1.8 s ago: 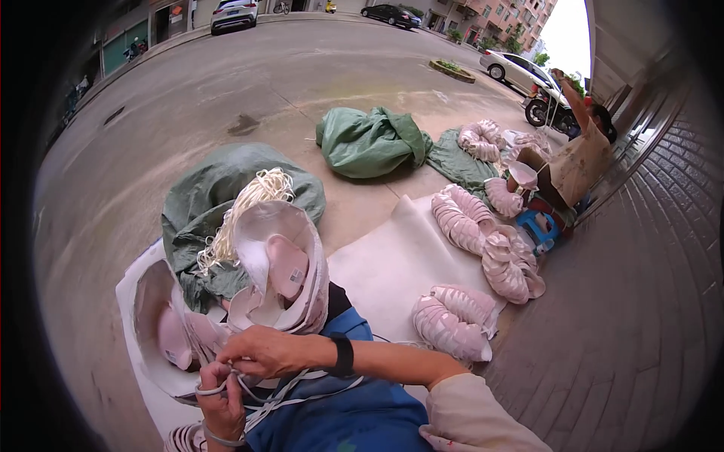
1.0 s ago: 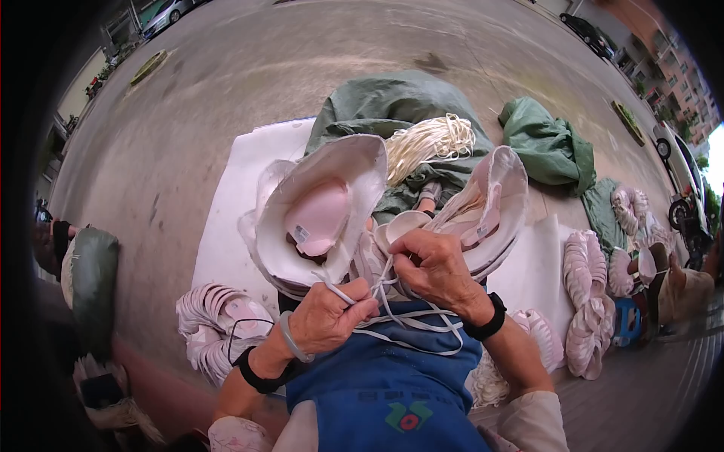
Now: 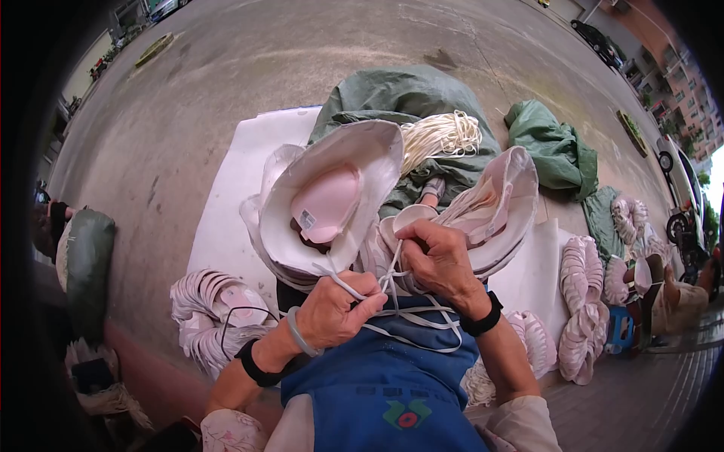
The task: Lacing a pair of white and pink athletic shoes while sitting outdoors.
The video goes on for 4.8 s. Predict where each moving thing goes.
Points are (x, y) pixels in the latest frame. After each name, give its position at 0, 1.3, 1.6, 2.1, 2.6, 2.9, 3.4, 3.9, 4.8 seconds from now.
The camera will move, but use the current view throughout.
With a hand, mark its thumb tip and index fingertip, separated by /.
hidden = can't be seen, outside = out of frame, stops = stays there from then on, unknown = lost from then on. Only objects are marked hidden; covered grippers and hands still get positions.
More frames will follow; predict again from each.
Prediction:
stack of pink and white shoe uppers: (475, 220) (475, 220) (475, 220) (475, 220) (470, 217) (463, 213) (468, 216) (463, 208) (372, 185)
stack of pink and white shoe uppers: (322, 209) (322, 209) (322, 209) (322, 209) (323, 193) (317, 186) (322, 181) (324, 176) hidden
white tying shoelace: (373, 282) (379, 293) (386, 300) (387, 279) (391, 238) (390, 213) (392, 203) (386, 205) hidden
left hand: (382, 301)/(374, 304) (372, 301)/(387, 279) (376, 314)/(397, 285) (382, 289)/(383, 278) (391, 249)/(380, 240) (391, 217)/(377, 216) (387, 209)/(370, 209) (382, 208)/(375, 203) (320, 183)/(327, 174)
right hand: (409, 242)/(403, 239) (482, 450)/outside outside (456, 302)/(458, 271) (434, 252)/(443, 210) (448, 240)/(456, 209) (497, 241)/(517, 220) (513, 216)/(490, 214) (415, 216)/(414, 185)

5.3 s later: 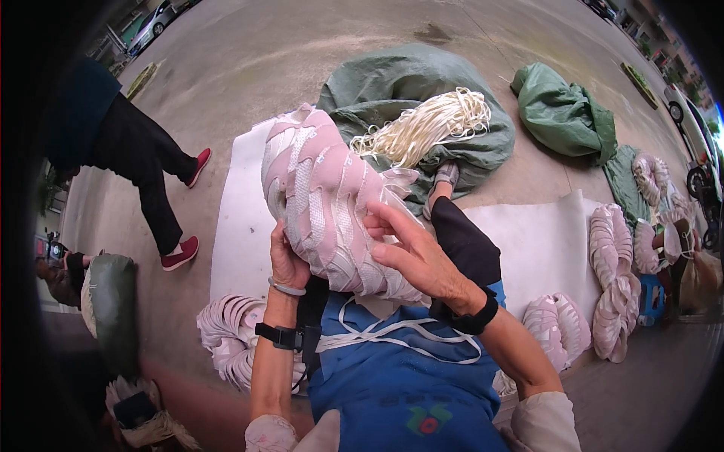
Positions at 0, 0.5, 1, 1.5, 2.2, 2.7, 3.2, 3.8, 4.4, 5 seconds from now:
stack of pink and white shoe uppers: (334, 203) (320, 207) (331, 195) (354, 187) (353, 190) (320, 201) (287, 155) (359, 207) (456, 235) (479, 248)
stack of pink and white shoe uppers: hidden hidden hidden hidden hidden hidden hidden (481, 320) (350, 216) (345, 224)
left hand: (276, 220)/(298, 205) (279, 261)/(284, 223) (312, 243)/(284, 218) (366, 244)/(310, 188) (347, 226)/(303, 187) (278, 215)/(273, 199) (195, 179)/(227, 143) (323, 230)/(362, 201) (369, 212)/(397, 201) (402, 235)/(416, 238)
right hand: (372, 251)/(370, 209) (335, 293)/(344, 230) (374, 243)/(388, 194) (404, 213)/(407, 204) (421, 215)/(410, 239) (374, 214)/(367, 216) (326, 202)/(337, 151) (389, 402)/(408, 355) (485, 287)/(480, 244) (440, 268)/(428, 241)

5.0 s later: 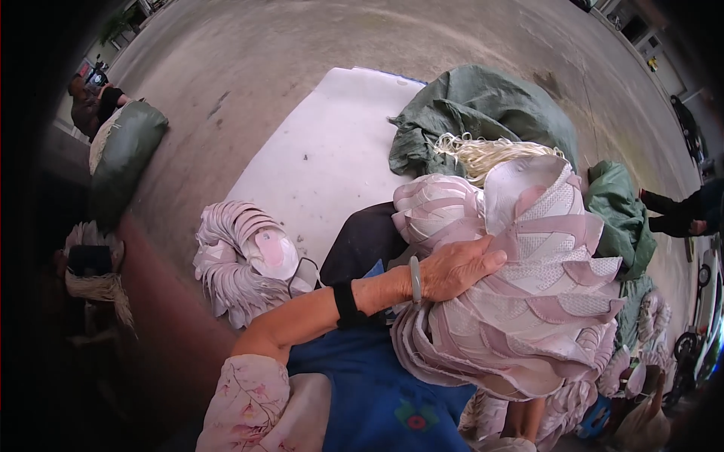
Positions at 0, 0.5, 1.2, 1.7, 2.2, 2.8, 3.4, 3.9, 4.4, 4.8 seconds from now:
stack of pink and white shoe uppers: (526, 294) (518, 309) (509, 330) (506, 324) (483, 247) (470, 209) (464, 202) (466, 189) stops
stack of pink and white shoe uppers: (439, 211) (438, 213) (443, 222) (447, 223) hidden hidden hidden hidden hidden (539, 238)
left hand: (499, 253)/(492, 259) (480, 294)/(480, 269) (325, 212)/(315, 210) (392, 336)/(413, 301) (420, 316)/(399, 236) (409, 226)/(408, 202) (409, 226)/(407, 202) (437, 300)/(414, 235) (435, 297)/(412, 236) (410, 267)/(392, 203)
right hand: (489, 293)/(486, 265) (484, 270)/(475, 248) (494, 260)/(481, 243) (521, 263)/(506, 248) (549, 234)/(526, 220) (531, 200)/(511, 201) (519, 203)/(497, 196) (509, 199)/(492, 197) (495, 202)/(500, 192) (487, 209)/(502, 184)

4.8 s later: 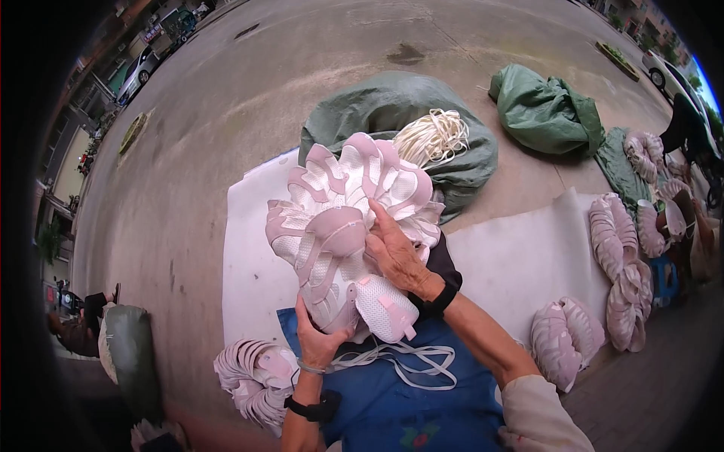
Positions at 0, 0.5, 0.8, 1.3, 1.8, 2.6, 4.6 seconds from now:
stack of pink and white shoe uppers: (345, 232) (325, 250) (329, 250) (332, 240) (337, 228) (270, 172) (327, 242)
stack of pink and white shoe uppers: (424, 232) (390, 232) (390, 232) (390, 232) (387, 240) (297, 269) hidden
left hand: (350, 326)/(303, 289) (321, 333)/(307, 293) (321, 338)/(309, 298) (338, 328)/(297, 304) (339, 302)/(296, 284) (273, 275)/(254, 258) (252, 303)/(244, 274)
right hand: (368, 241)/(373, 206) (358, 216)/(359, 225) (336, 205)/(350, 209) (344, 206)/(364, 230) (356, 191)/(365, 218) (279, 157)/(282, 154) (411, 236)/(410, 214)

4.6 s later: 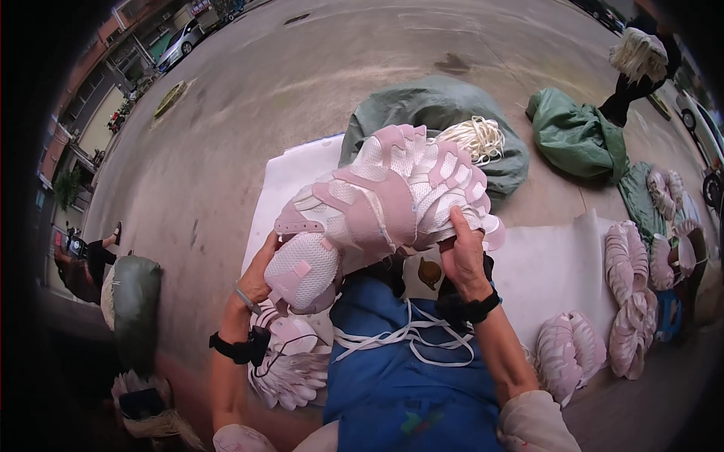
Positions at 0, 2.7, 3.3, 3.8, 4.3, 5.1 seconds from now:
stack of pink and white shoe uppers: (379, 203) (392, 278) (395, 275) (405, 283) (415, 283) (400, 273)
left hand: (294, 250)/(289, 225) (294, 348)/(291, 327) (314, 337)/(319, 323) (340, 339)/(347, 316) (370, 350)/(370, 312) (370, 365)/(349, 353)
right hand: (454, 208)/(454, 192) (440, 287)/(428, 267) (446, 272)/(432, 260) (471, 273)/(457, 265) (468, 309)/(468, 283) (431, 250)/(428, 252)

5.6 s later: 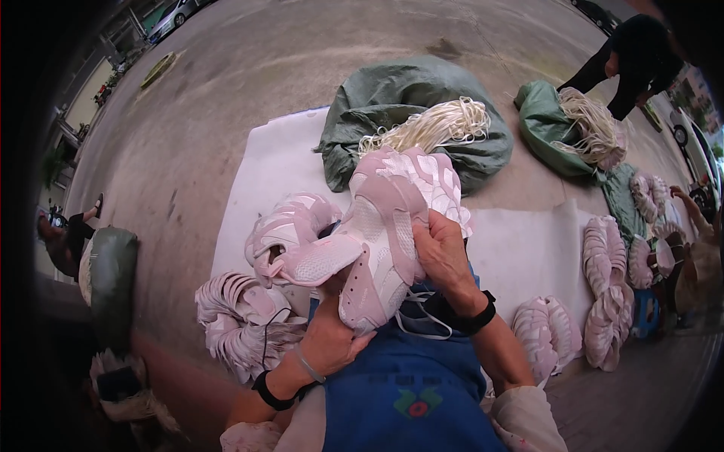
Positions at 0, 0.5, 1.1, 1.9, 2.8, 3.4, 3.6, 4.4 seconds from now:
stack of pink and white shoe uppers: (387, 232) (370, 233) (355, 230) (364, 224) (364, 235) (382, 216) (372, 219) (370, 211)
left hand: (374, 339)/(373, 307) (348, 336)/(332, 283) (290, 311)/(289, 261) (305, 316)/(307, 262) (351, 346)/(338, 300) (369, 317)/(350, 281) (369, 314)/(352, 282) (309, 284)/(300, 244)
right hand: (409, 221)/(402, 220) (391, 226)/(373, 218) (377, 215)/(377, 215) (391, 205)/(384, 215) (402, 210)/(397, 219) (417, 180)/(417, 185) (397, 203)/(406, 185) (412, 212)/(424, 217)

